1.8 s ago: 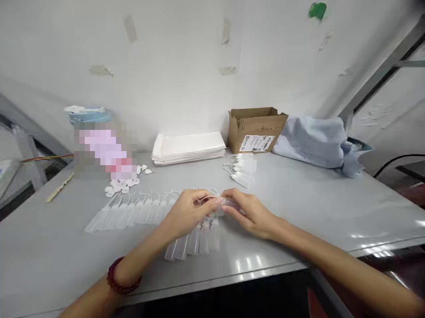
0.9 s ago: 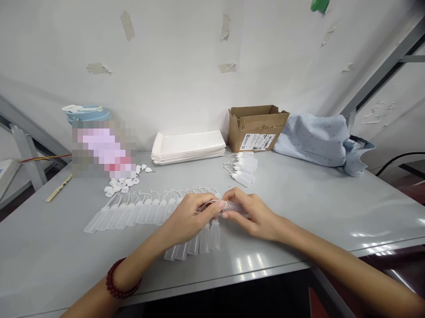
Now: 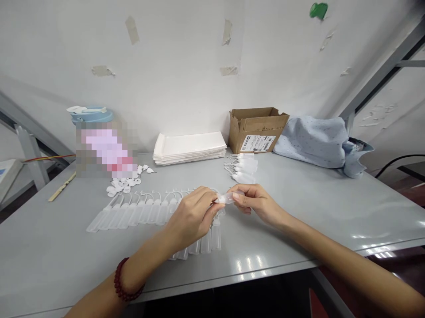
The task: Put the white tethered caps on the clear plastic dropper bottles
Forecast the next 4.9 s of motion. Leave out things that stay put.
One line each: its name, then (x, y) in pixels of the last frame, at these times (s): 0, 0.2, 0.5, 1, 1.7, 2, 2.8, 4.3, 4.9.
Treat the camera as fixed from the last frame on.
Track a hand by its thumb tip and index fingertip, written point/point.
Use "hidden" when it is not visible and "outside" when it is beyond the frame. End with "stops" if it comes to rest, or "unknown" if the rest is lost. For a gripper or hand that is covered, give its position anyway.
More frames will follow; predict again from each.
clear plastic dropper bottle: (228, 197) (230, 196) (229, 195) (229, 198) (256, 170) hidden hidden hidden hidden
clear plastic dropper bottle: (216, 237) (216, 237) (216, 237) (216, 237) (216, 237) (216, 237) (216, 237) (225, 227) (220, 218)
small white cap: hidden hidden hidden hidden hidden hidden hidden (202, 199) (212, 202)
left hand: (220, 204)/(221, 208) (219, 199)/(221, 203) (222, 200)/(217, 215) (221, 202)/(216, 216) (141, 159)/(138, 149) (148, 174)/(156, 172) (150, 174)/(158, 171) (206, 203)/(205, 199) (215, 199)/(215, 198)
right hand: (232, 194)/(228, 202) (230, 200)/(222, 194) (232, 200)/(224, 192) (231, 203)/(222, 196) (250, 168)/(247, 162) (248, 172)/(246, 168) (214, 256)/(217, 223) (227, 245)/(219, 211) (226, 235)/(211, 200)

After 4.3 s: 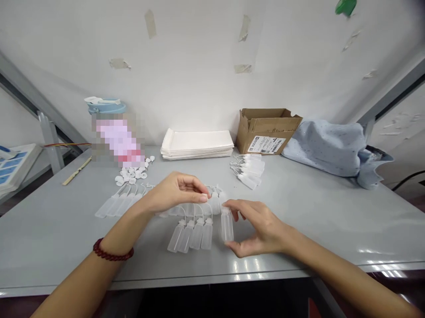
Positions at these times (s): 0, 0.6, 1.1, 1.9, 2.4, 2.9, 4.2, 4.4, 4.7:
clear plastic dropper bottle: (227, 225) (223, 216) (218, 218) (223, 197) (232, 198) stops
small white cap: (207, 195) (216, 199) (209, 205) (214, 191) (220, 193) (224, 195) (225, 199) (224, 196) (222, 199)
left hand: (210, 200)/(209, 196) (219, 197)/(219, 196) (213, 207)/(214, 208) (213, 193)/(214, 189) (222, 193)/(223, 191) (223, 197)/(224, 186) (226, 198)/(219, 212) (226, 196)/(220, 209) (225, 200)/(218, 213)
right hand: (228, 243)/(223, 209) (228, 233)/(215, 197) (229, 226)/(209, 207) (236, 209)/(221, 208) (228, 205)/(228, 194) (231, 199)/(225, 202) (232, 204)/(225, 197) stops

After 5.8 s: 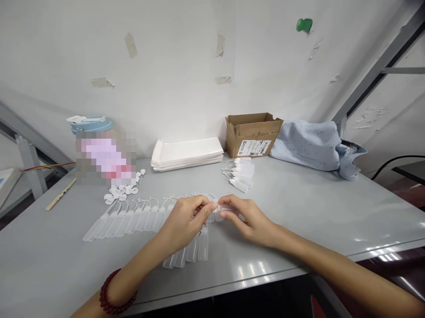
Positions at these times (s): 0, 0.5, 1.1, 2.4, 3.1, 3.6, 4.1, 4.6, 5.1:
clear plastic dropper bottle: (226, 208) (226, 208) (229, 207) (227, 201) (227, 204) (255, 157) (261, 159) stops
small white cap: hidden hidden hidden hidden hidden hidden hidden (136, 185) (163, 181)
left hand: (216, 204)/(212, 219) (218, 210)/(219, 208) (219, 210)/(221, 212) (217, 205)/(207, 219) (215, 211)/(214, 214) (172, 175)/(173, 168) (135, 174)/(138, 175) (137, 190)/(139, 188) (164, 180)/(166, 179)
right hand: (222, 213)/(217, 209) (221, 208)/(218, 212) (223, 210)/(224, 205) (224, 202)/(220, 201) (224, 200)/(222, 205) (249, 153)/(247, 148) (258, 159)/(255, 159) (231, 196)/(225, 198) (218, 230)/(212, 196)

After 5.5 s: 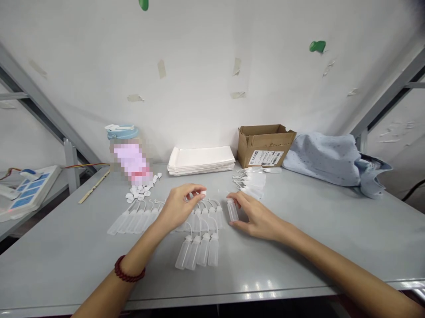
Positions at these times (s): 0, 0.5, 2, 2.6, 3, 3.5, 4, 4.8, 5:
small white cap: (203, 193) (221, 195) (222, 202) (226, 208) (227, 209) (228, 210) (225, 205) (224, 207) (225, 210)
left hand: (203, 193)/(206, 192) (225, 198)/(226, 194) (223, 199)/(225, 199) (229, 209)/(232, 206) (227, 211)/(232, 211) (229, 214)/(226, 223) (227, 208)/(226, 206) (226, 208)/(225, 216) (226, 213)/(226, 221)
right hand: (233, 222)/(227, 201) (239, 219)/(223, 196) (240, 223)/(220, 210) (241, 218)/(226, 211) (243, 218)/(228, 210) (244, 217)/(227, 209) (235, 210)/(230, 192) (233, 212)/(225, 210) (233, 210)/(229, 220)

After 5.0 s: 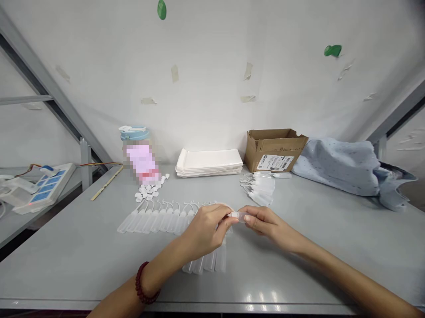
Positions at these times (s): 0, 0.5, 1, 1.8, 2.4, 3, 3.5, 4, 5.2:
clear plastic dropper bottle: (242, 216) (269, 175) (265, 174) hidden hidden hidden hidden hidden hidden
clear plastic dropper bottle: (221, 258) (221, 258) (221, 258) (221, 258) (225, 256) (235, 229) (231, 220) (234, 215) (246, 220)
small white cap: (234, 215) (261, 168) hidden hidden hidden hidden hidden hidden hidden
small white cap: hidden hidden (158, 189) (200, 189) (206, 193) (223, 213) (221, 215) (223, 215) (234, 213)
left hand: (235, 218)/(235, 226) (153, 187)/(158, 185) (155, 193)/(158, 192) (203, 193)/(200, 190) (210, 196)/(206, 195) (228, 214)/(229, 223) (224, 215)/(219, 225) (228, 217)/(227, 220) (234, 215)/(235, 214)
right hand: (243, 215)/(238, 226) (270, 177)/(265, 173) (269, 176)/(263, 169) (224, 267)/(225, 243) (220, 277)/(223, 240) (235, 246)/(228, 215) (245, 227)/(226, 214) (248, 226)/(231, 211) (239, 224)/(234, 216)

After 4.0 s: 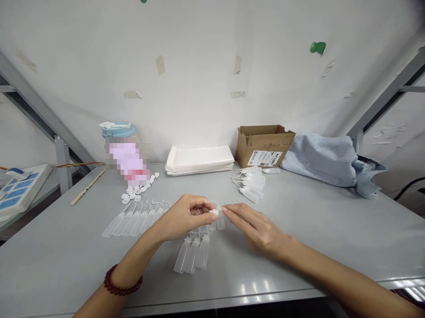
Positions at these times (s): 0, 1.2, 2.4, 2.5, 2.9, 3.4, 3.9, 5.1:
clear plastic dropper bottle: (224, 212) (236, 217) (242, 212) (242, 213) (243, 215) (243, 213) (236, 207) (256, 166)
small white cap: (214, 213) (225, 210) (234, 218) (234, 220) (235, 224) (229, 213) (226, 209) (246, 165)
left hand: (219, 214)/(219, 217) (225, 212)/(226, 210) (232, 221)/(233, 222) (234, 219)/(232, 222) (234, 229)/(241, 226) (230, 215)/(230, 221) (223, 215)/(230, 214) (175, 173)/(174, 171)
right hand: (239, 221)/(222, 209) (230, 221)/(225, 212) (237, 209)/(238, 218) (237, 211)/(238, 220) (239, 214)/(241, 223) (240, 215)/(236, 208) (240, 201)/(236, 212) (259, 167)/(256, 163)

